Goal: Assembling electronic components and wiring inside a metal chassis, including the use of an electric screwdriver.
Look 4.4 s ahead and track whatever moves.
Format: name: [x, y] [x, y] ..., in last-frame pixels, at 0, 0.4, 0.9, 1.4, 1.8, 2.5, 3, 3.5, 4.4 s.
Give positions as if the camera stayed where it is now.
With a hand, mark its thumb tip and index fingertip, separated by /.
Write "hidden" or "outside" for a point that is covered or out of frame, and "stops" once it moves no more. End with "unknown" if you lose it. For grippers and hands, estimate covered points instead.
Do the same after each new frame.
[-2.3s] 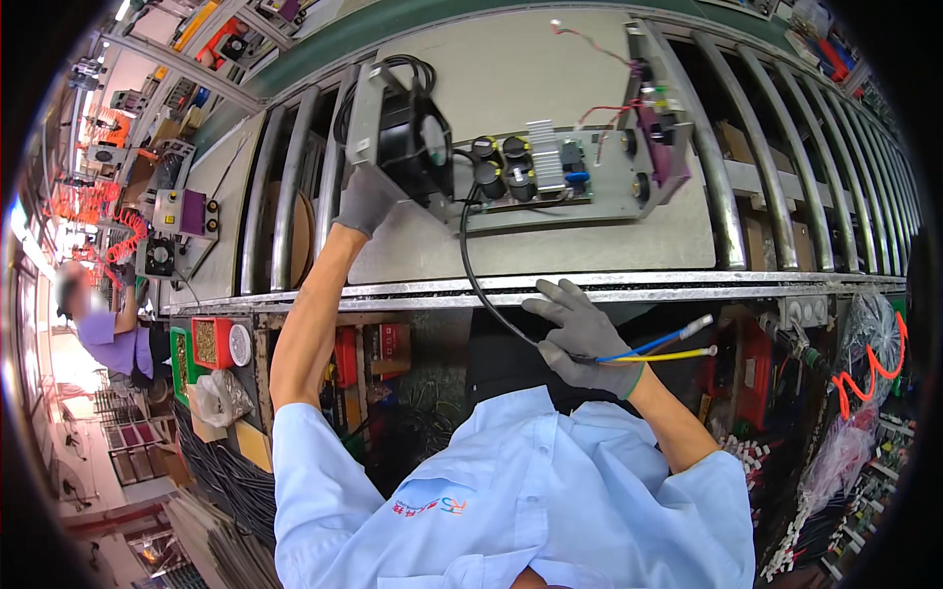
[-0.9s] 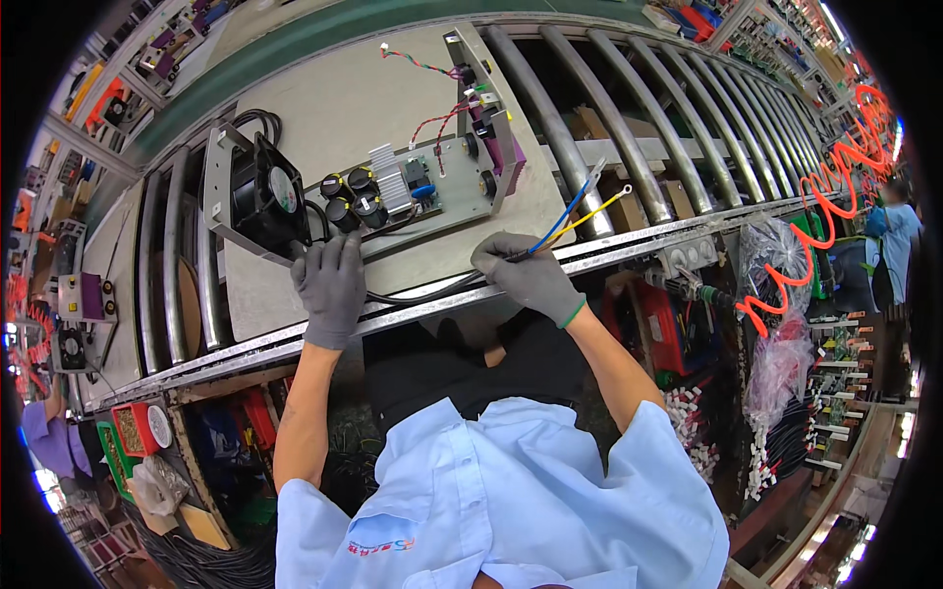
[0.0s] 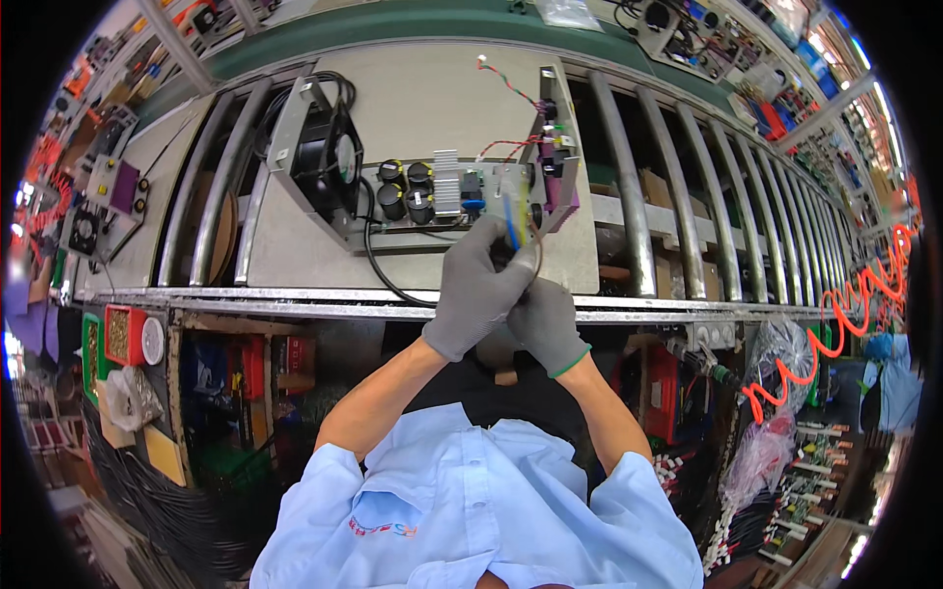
black power cord with blue and yellow leads: [405, 296] [396, 292] [381, 284] [446, 316] [399, 305] [384, 316] [376, 311] [376, 311] [369, 313]
left hand: [528, 246]/[522, 252] [524, 259]/[529, 241] [495, 229]/[500, 224] [455, 191]/[472, 186] [528, 240]/[542, 212] [541, 249]/[539, 259] [533, 252]/[530, 247] [541, 259]/[542, 254] [527, 256]/[526, 258]
right hand: [502, 294]/[508, 285] [496, 291]/[504, 289] [489, 275]/[495, 277] [482, 290]/[497, 267] [550, 234]/[558, 218] [570, 259]/[551, 238] [557, 257]/[545, 253] [560, 264]/[555, 258] [553, 266]/[543, 278]

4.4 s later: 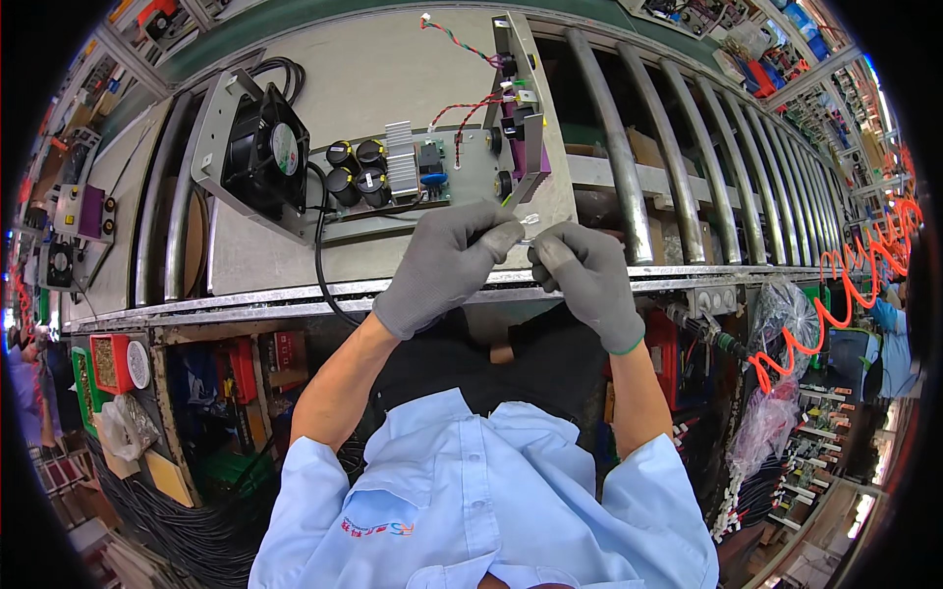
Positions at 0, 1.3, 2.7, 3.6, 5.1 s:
metal chassis with fan and purple front panel: [383, 168] [383, 168] [378, 161] [365, 159] [362, 154]
black power cord with blue and yellow leads: [342, 314] [400, 313] [408, 313] [418, 311] [402, 312]
left hand: [512, 232]/[511, 234] [488, 140]/[487, 171] [493, 129]/[505, 147] [513, 133]/[517, 141] [522, 133]/[515, 146]
right hand: [542, 242]/[531, 254] [545, 167]/[574, 125] [534, 168]/[548, 146] [544, 165]/[556, 138] [542, 163]/[551, 145]

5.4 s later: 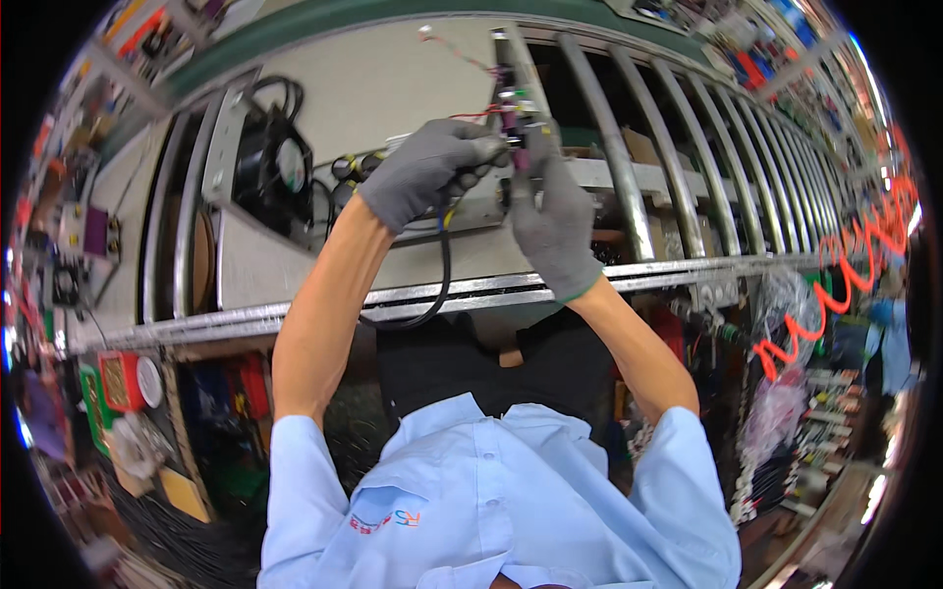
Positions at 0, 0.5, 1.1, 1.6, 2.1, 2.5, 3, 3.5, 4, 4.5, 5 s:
metal chassis with fan and purple front panel: [361, 169] [415, 166] stops
black power cord with blue and yellow leads: [398, 324] [414, 314] [397, 177] [438, 242] [434, 301] stops
thin black jumper wire: hidden hidden hidden hidden [801, 362] [637, 399] [600, 373] [606, 360] [634, 350] [596, 351] [539, 332]
red jumper wire with pink terminals: hidden hidden hidden hidden hidden hidden hidden [812, 436] [638, 392] [607, 386] [659, 366]
black twin cable with white connectors: hidden hidden hidden hidden hidden hidden hidden hidden hidden [767, 463] [821, 406]
left hand: [498, 146]/[496, 166] [402, 238]/[390, 214] [424, 206]/[412, 196] [439, 244]/[434, 212] [545, 322]/[556, 302] [666, 394]/[660, 388] [639, 363]/[636, 375] [643, 370]/[637, 378] [663, 363]/[648, 385] [636, 363]/[626, 383] [676, 384]/[672, 376]
right hand: [519, 174]/[526, 137] [586, 281]/[612, 251] [774, 338]/[776, 330] [782, 317]/[779, 318] [814, 355]/[807, 355] [672, 422]/[679, 410] [767, 392]/[765, 394] [798, 441]/[793, 439] [755, 459]/[751, 457] [771, 453]/[762, 462] [775, 407]/[781, 392]

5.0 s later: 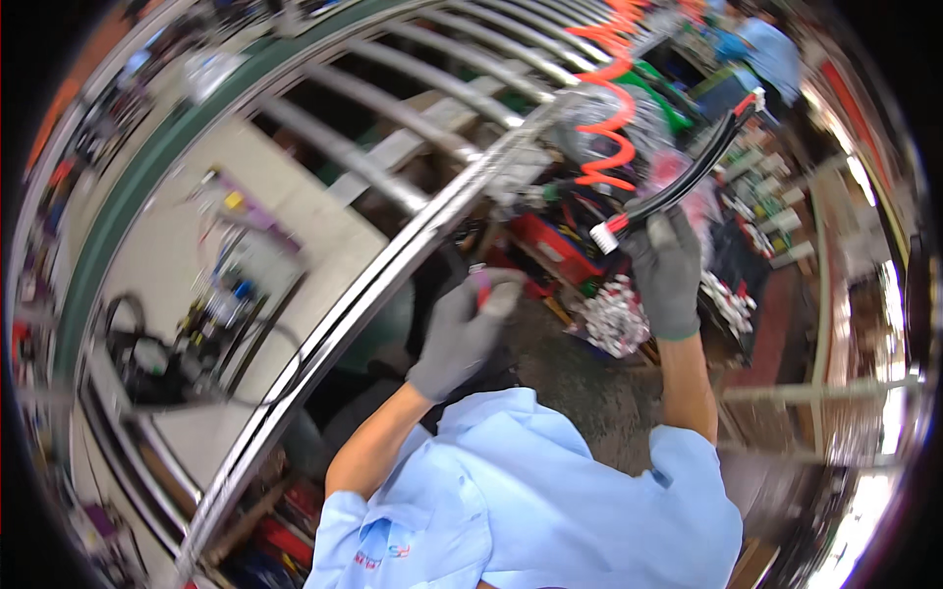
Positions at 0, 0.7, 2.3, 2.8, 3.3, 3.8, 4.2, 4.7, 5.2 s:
thin black jumper wire: [356, 350] [282, 381] [271, 393] [272, 396] [270, 396] [285, 406] stops
red jumper wire with pink terminals: [482, 289] [306, 389] [247, 430] [251, 437] [258, 425] [272, 420] [267, 416] [268, 422] [269, 410]
black twin cable with white connectors: [695, 174] [297, 277] [176, 246] [184, 245] [189, 235] [184, 237] [184, 221] [180, 248] [182, 237]
left hand: [506, 291]/[511, 283] [291, 363]/[300, 348] [248, 414]/[269, 395] [250, 415]/[274, 393] [248, 400]/[273, 386] [257, 395]/[273, 379] [247, 392]/[261, 377] [250, 396]/[263, 381] [246, 383]/[261, 371]
right hand: [646, 218]/[639, 200] [293, 338]/[276, 327] [205, 301]/[204, 296] [209, 313]/[208, 309] [217, 297]/[218, 296] [218, 291]/[218, 293] [214, 299]/[216, 292] [221, 301]/[219, 301] [213, 294]/[216, 296]

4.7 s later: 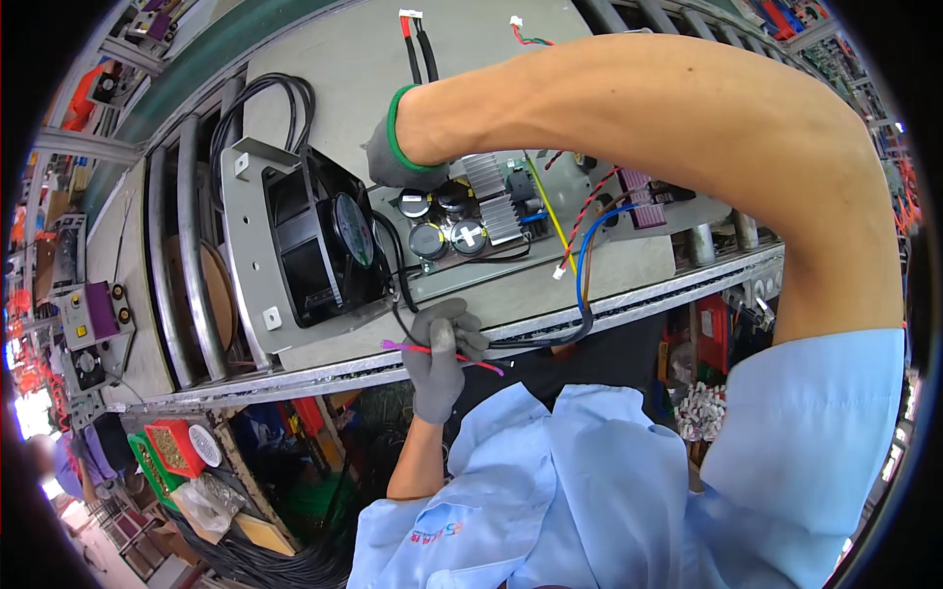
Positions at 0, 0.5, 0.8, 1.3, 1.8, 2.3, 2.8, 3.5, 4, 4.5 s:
thin black jumper wire: [469, 353] [470, 351] [472, 361] [497, 352] [575, 271] [574, 261] [576, 267] [566, 286] [567, 312] [629, 252]
red jumper wire with pink terminals: [445, 353] [448, 336] [446, 322] [484, 380] [549, 347] [549, 333] [547, 337] [542, 342] [492, 418] [569, 290]
black twin cable with white connectors: [424, 71] [449, 68] [433, 74] [416, 127] stops
left hand: [442, 316]/[460, 301] [444, 297]/[462, 287] [452, 290]/[477, 286] [503, 367]/[524, 374] [560, 338]/[573, 330] [557, 329]/[557, 329] [557, 331]/[560, 330] [551, 326]/[568, 319] [539, 368]/[543, 336] [600, 263]/[610, 252]
right hand: [443, 166]/[433, 160] [446, 157]/[444, 158] [431, 148]/[428, 140] [521, 338]/[502, 327] [550, 234]/[549, 219] [550, 228]/[550, 211] [542, 234]/[542, 219] [542, 245]/[532, 229] [570, 373]/[577, 349] [663, 230]/[646, 246]

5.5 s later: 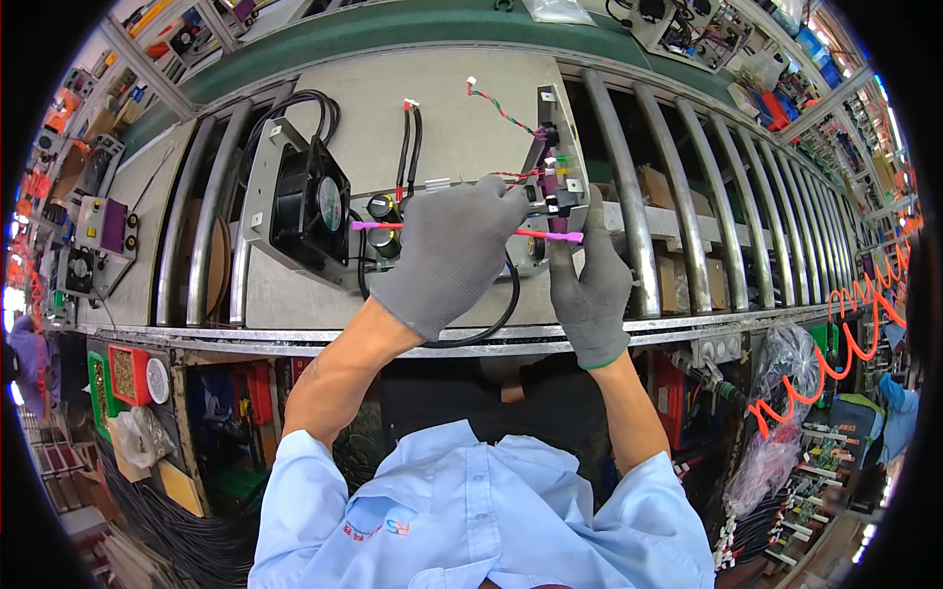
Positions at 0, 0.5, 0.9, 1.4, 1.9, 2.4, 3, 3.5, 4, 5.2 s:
metal chassis with fan and purple front panel: [405, 209] [401, 217] [401, 217] [382, 211] [365, 218] [370, 228] [424, 222] [445, 214] [448, 199] [404, 217]
thin black jumper wire: [530, 215] [529, 212] [504, 222] [504, 222] [504, 222] [504, 222] [504, 222] [504, 222] [504, 222] hidden
red jumper wire with pink terminals: [469, 230] [466, 224] [461, 248] [437, 199] [438, 217] [453, 218] [456, 186] [436, 175] hidden [453, 187]
left hand: [495, 219]/[503, 215] [502, 212]/[509, 206] [521, 244]/[535, 228] [514, 193]/[508, 191] [513, 203]/[509, 199] [520, 207]/[523, 199] [389, 188]/[391, 185] [447, 198]/[456, 184] [428, 201]/[428, 191] [454, 205]/[458, 183]
right hand: [559, 236]/[594, 185] [571, 251]/[597, 214] [578, 248]/[571, 248] [573, 237]/[581, 215] [573, 232]/[580, 223] [573, 232]/[585, 208] [528, 265]/[555, 221] [521, 266]/[550, 223] [519, 269]/[548, 224] [531, 275]/[565, 234]

